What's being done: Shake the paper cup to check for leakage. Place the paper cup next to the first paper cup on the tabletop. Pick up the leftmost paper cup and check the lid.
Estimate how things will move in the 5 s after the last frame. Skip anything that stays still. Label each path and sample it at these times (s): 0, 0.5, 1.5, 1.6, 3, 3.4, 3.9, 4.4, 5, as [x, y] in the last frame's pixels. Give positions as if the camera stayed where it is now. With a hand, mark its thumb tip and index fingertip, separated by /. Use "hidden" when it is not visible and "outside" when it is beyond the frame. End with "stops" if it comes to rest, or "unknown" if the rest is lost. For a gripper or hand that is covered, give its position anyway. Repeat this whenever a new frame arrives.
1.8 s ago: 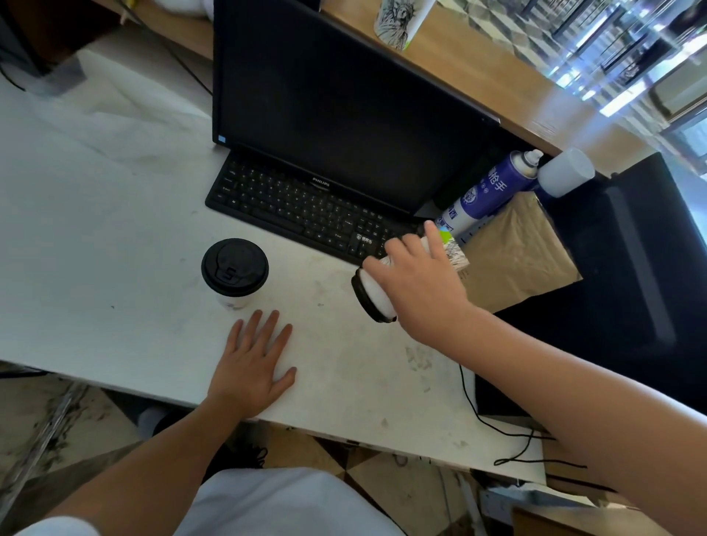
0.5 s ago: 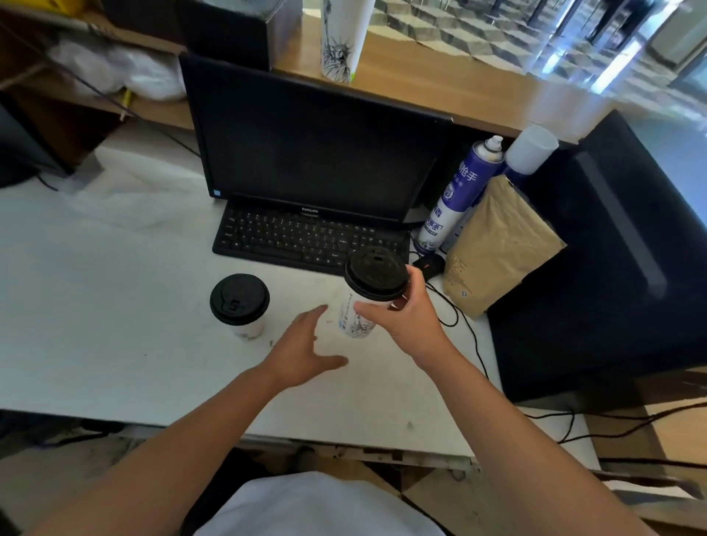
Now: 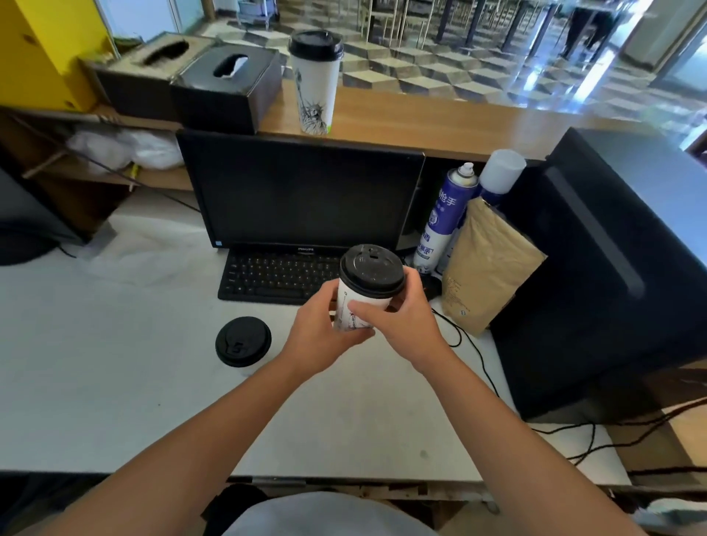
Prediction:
white paper cup with black lid: [365, 291] [372, 224] [384, 81] [386, 85] [385, 95] stops
left hand: [373, 330]/[354, 284] [382, 262]/[365, 219] [399, 100]/[378, 79] [397, 104]/[379, 80] [377, 129]/[365, 103] [342, 318]/[328, 300] [262, 411]/[251, 398] [239, 389]/[221, 355] [259, 369]/[247, 332]
right hand: [351, 307]/[382, 266] [358, 229]/[393, 191] [372, 71]/[402, 49] [373, 76]/[402, 52] [387, 123]/[389, 102] [343, 290]/[339, 279] [309, 381]/[308, 363] [260, 334]/[283, 312] [238, 330]/[255, 318]

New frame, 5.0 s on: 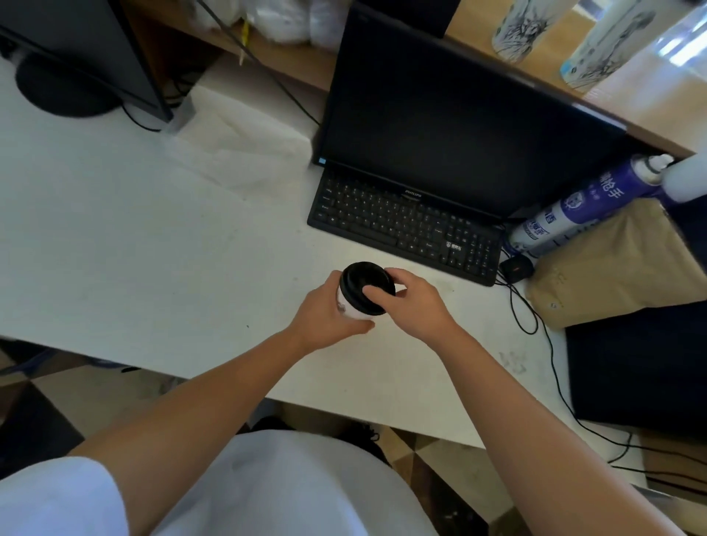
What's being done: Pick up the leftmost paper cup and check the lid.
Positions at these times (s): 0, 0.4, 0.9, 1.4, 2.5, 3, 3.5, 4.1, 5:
white paper cup with black lid: [362, 293] [377, 283] [361, 293] [351, 282] [344, 341] [348, 301] [346, 326] [336, 342] [362, 337]
left hand: [372, 326]/[358, 282] [380, 319]/[366, 264] [372, 328]/[364, 262] [356, 317]/[343, 256] [348, 381]/[366, 325] [347, 330]/[336, 270] [357, 365]/[354, 296] [343, 387]/[359, 316] [376, 369]/[382, 317]
right hand: [367, 285]/[376, 271] [386, 268]/[387, 257] [366, 286]/[375, 236] [350, 257]/[357, 227] [345, 286]/[343, 272] [369, 246]/[371, 259] [350, 280]/[356, 279] [346, 349]/[361, 273] [360, 325]/[393, 283]

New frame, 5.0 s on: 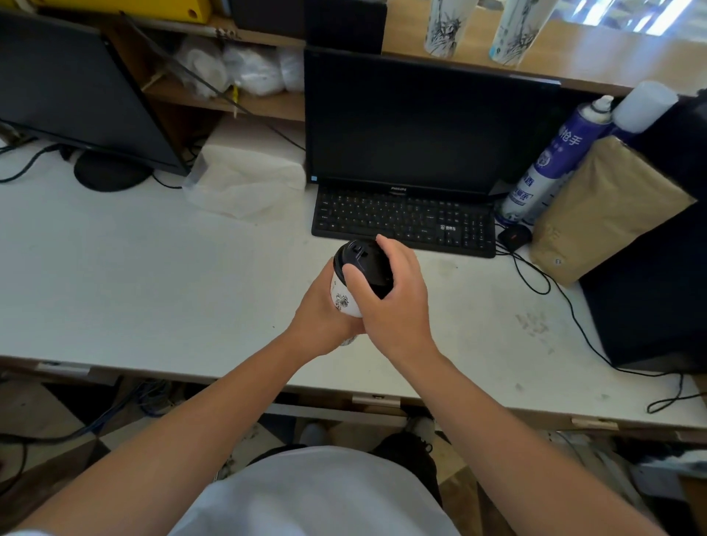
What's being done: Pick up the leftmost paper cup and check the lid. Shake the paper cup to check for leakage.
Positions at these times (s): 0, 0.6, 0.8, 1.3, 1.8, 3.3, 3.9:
white paper cup with black lid: [357, 286] [344, 263] [344, 263] [355, 269] [377, 273] [384, 218] [401, 197]
left hand: [379, 318]/[372, 268] [371, 289]/[345, 239] [365, 298]/[347, 245] [377, 298]/[355, 246] [376, 325]/[355, 268] [326, 333]/[295, 297] [323, 333]/[294, 297]
right hand: [348, 268]/[373, 236] [332, 242]/[371, 211] [375, 230]/[349, 232] [389, 237]/[358, 235] [365, 277]/[381, 251] [379, 245]/[350, 217] [380, 220]/[405, 165]

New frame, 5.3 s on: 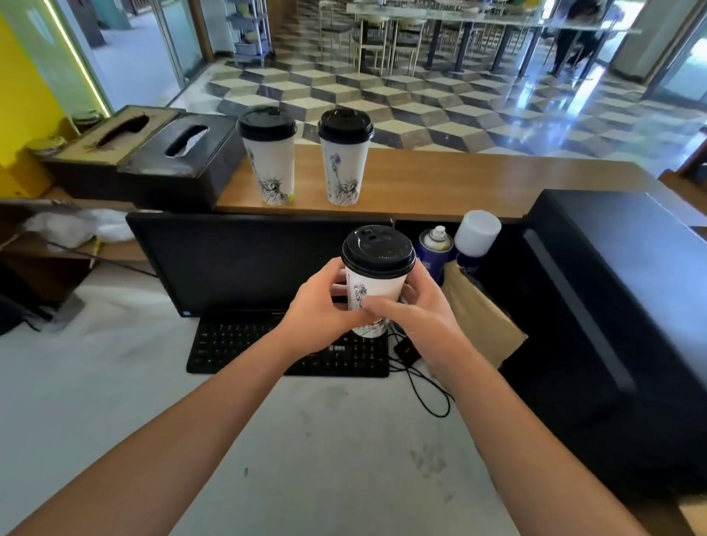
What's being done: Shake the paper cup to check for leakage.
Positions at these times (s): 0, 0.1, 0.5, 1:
white paper cup with black lid: [374, 281] [384, 261] [414, 175] [417, 162]
left hand: [384, 312]/[370, 263] [393, 290]/[378, 242] [408, 212]/[402, 177] [416, 186]/[408, 157]
right hand: [366, 306]/[378, 258] [376, 286]/[388, 242] [387, 184]/[434, 152] [401, 170]/[437, 145]

